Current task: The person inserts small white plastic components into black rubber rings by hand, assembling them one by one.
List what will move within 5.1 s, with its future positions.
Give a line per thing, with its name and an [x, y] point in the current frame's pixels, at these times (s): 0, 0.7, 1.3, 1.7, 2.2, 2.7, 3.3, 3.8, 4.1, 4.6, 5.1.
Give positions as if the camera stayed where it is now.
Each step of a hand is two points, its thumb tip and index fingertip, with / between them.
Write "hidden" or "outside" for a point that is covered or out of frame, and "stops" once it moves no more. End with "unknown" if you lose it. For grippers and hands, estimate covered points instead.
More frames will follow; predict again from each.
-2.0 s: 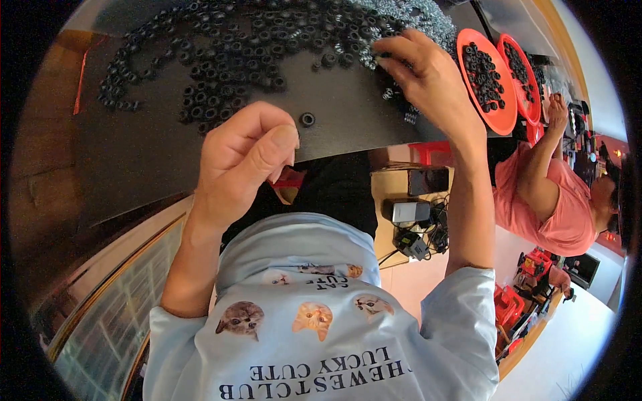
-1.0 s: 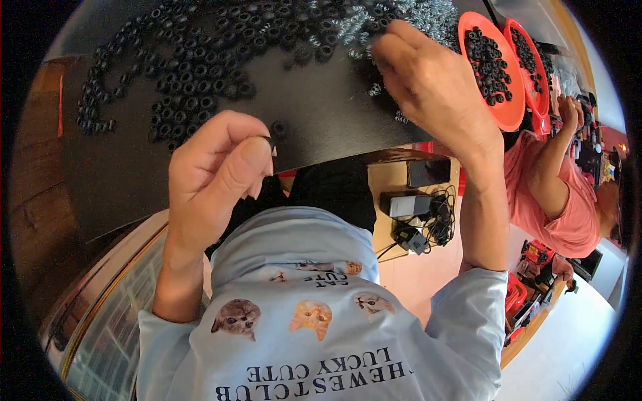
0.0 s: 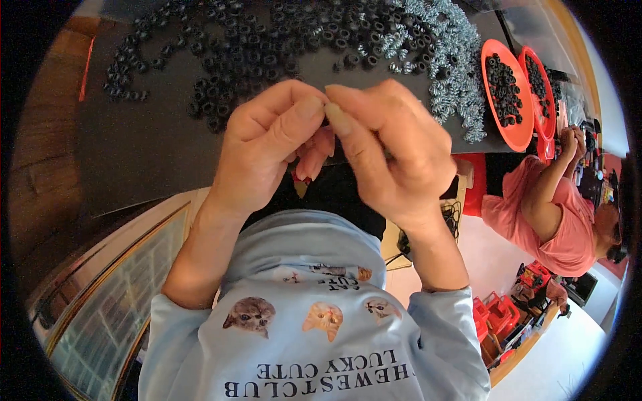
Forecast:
black ring: [326, 116] [320, 113] [318, 115] [312, 106] [305, 95] [307, 95] [312, 101] [312, 97] [309, 96] [308, 98] [309, 102]
small silver spring: hidden [324, 109] [322, 113] hidden hidden hidden [323, 102] [315, 98] [313, 96] [312, 99] [312, 102]
left hand: [305, 98]/[328, 114] [299, 96]/[325, 109] [293, 93]/[321, 111] [286, 87]/[315, 101] [278, 82]/[308, 90] [281, 85]/[316, 91] [283, 95]/[318, 94] [288, 89]/[315, 94] [289, 90]/[316, 99] stops
right hand: [338, 116]/[338, 99] [331, 111]/[327, 94] [334, 115]/[334, 105] [313, 142]/[310, 100] [319, 135]/[309, 108] [326, 126]/[313, 96] [333, 122]/[331, 104] [336, 127]/[325, 93] [375, 75]/[373, 50] [368, 68]/[363, 61] [368, 97]/[355, 85]

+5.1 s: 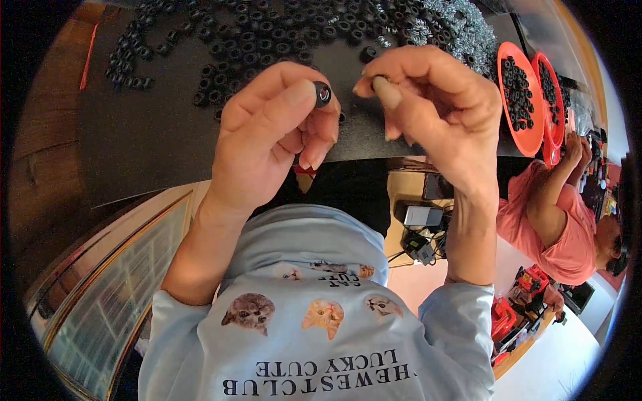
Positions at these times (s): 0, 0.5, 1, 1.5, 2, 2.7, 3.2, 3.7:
black ring: [321, 94] [341, 107] [350, 107] [359, 111] [356, 129] [364, 145] [365, 154] [365, 147]
small silver spring: [325, 94] [345, 107] [354, 108] hidden hidden hidden hidden hidden
small black plastic insert: [378, 83] [352, 105] [375, 113] [372, 116] [367, 140] [370, 151] [370, 157] [368, 150]
left hand: [297, 84]/[327, 92] [319, 95]/[344, 108] [327, 95]/[353, 100] [342, 98]/[356, 118] [344, 122]/[362, 131] [358, 131]/[354, 149] [362, 126]/[342, 158] [367, 123]/[344, 162]
right hand: [384, 92]/[370, 79] [361, 116]/[355, 97] [382, 125]/[381, 105] [372, 127]/[378, 111] [362, 157]/[376, 135] [363, 163]/[368, 114] [361, 173]/[363, 134] [360, 161]/[366, 128]

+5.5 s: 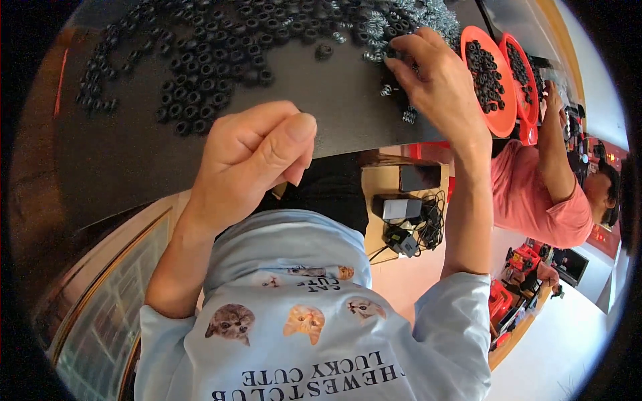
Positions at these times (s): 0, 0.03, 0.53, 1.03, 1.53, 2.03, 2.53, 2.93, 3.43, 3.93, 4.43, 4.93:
black ring: [392, 53] [391, 53] [336, 87] [325, 96] [330, 96] [327, 83] [303, 89] [297, 112] [286, 103] [286, 108] [289, 107] [281, 96]
tangled silver springs: hidden hidden [328, 96] [317, 104] [319, 100] [307, 82] hidden hidden hidden hidden hidden hidden
left hand: [306, 117]/[297, 165] [306, 117]/[298, 164] [304, 98]/[316, 115] [305, 94]/[315, 123] [305, 96]/[316, 118] [292, 75]/[308, 113] [279, 75]/[303, 98] [287, 97]/[301, 123] [261, 87]/[285, 111] [263, 92]/[286, 113] [267, 92]/[289, 110] [255, 77]/[288, 97]
right hand: [398, 61]/[402, 49] [394, 60]/[398, 48] [342, 104]/[345, 75] [338, 111]/[338, 84] [340, 105]/[342, 86] [334, 96]/[335, 83] [317, 110]/[309, 78] [389, 77]/[386, 61] [397, 44]/[399, 36] [398, 45]/[396, 35] [390, 63]/[385, 50] [293, 91]/[294, 78]

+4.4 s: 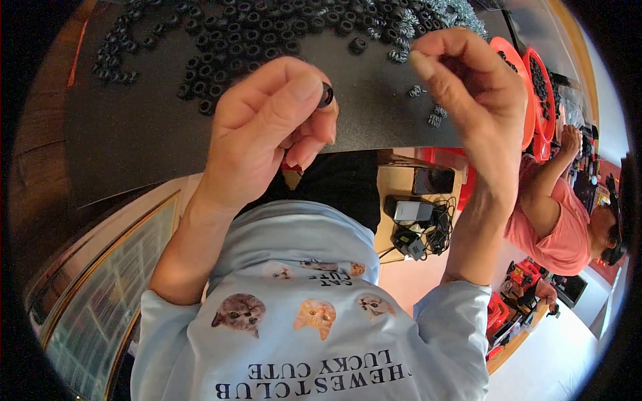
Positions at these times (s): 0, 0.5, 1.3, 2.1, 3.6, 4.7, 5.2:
black ring: [325, 95] [317, 84] [300, 70] [137, 81] [194, 90] [200, 90] [198, 94]
small silver spring: hidden [323, 78] hidden [135, 75] [197, 89] stops
left hand: [304, 78]/[324, 99] [293, 61]/[323, 86] [273, 56]/[316, 75] [109, 89]/[153, 84] [170, 89]/[200, 88] [176, 88]/[207, 90] [168, 90]/[209, 95]
right hand: [424, 64]/[420, 51] [331, 80]/[333, 67] [313, 79]/[304, 57] [252, 90]/[244, 60] outside outside outside

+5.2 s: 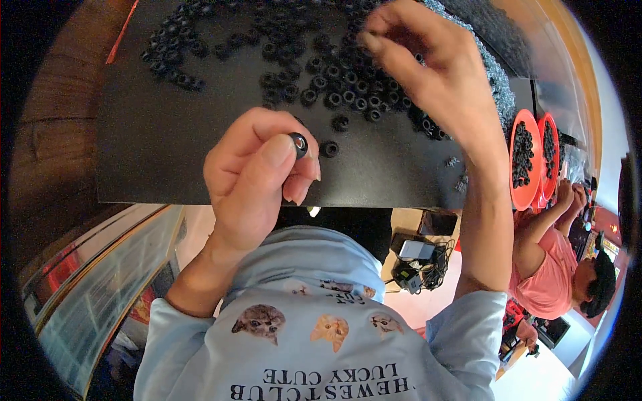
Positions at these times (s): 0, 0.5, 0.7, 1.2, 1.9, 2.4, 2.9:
black ring: [298, 145] [403, 178] [404, 180] [409, 185] [414, 186] [409, 199] [403, 221]
small silver spring: [301, 144] [407, 178] [407, 180] [412, 185] hidden hidden hidden
small black plastic insert: [362, 39] [438, 168] [424, 179] [428, 188] [426, 191] [418, 206] [404, 230]
left hand: [274, 137]/[301, 145] [393, 165]/[398, 171] [394, 168]/[399, 180] [404, 171]/[403, 186] [412, 176]/[409, 189] [412, 191]/[403, 197] [409, 223]/[393, 211]
right hand: [380, 44]/[372, 32] [444, 178]/[444, 161] [434, 186]/[430, 174] [439, 193]/[433, 180] [436, 196]/[435, 190] [409, 207]/[428, 206] [392, 230]/[419, 229]

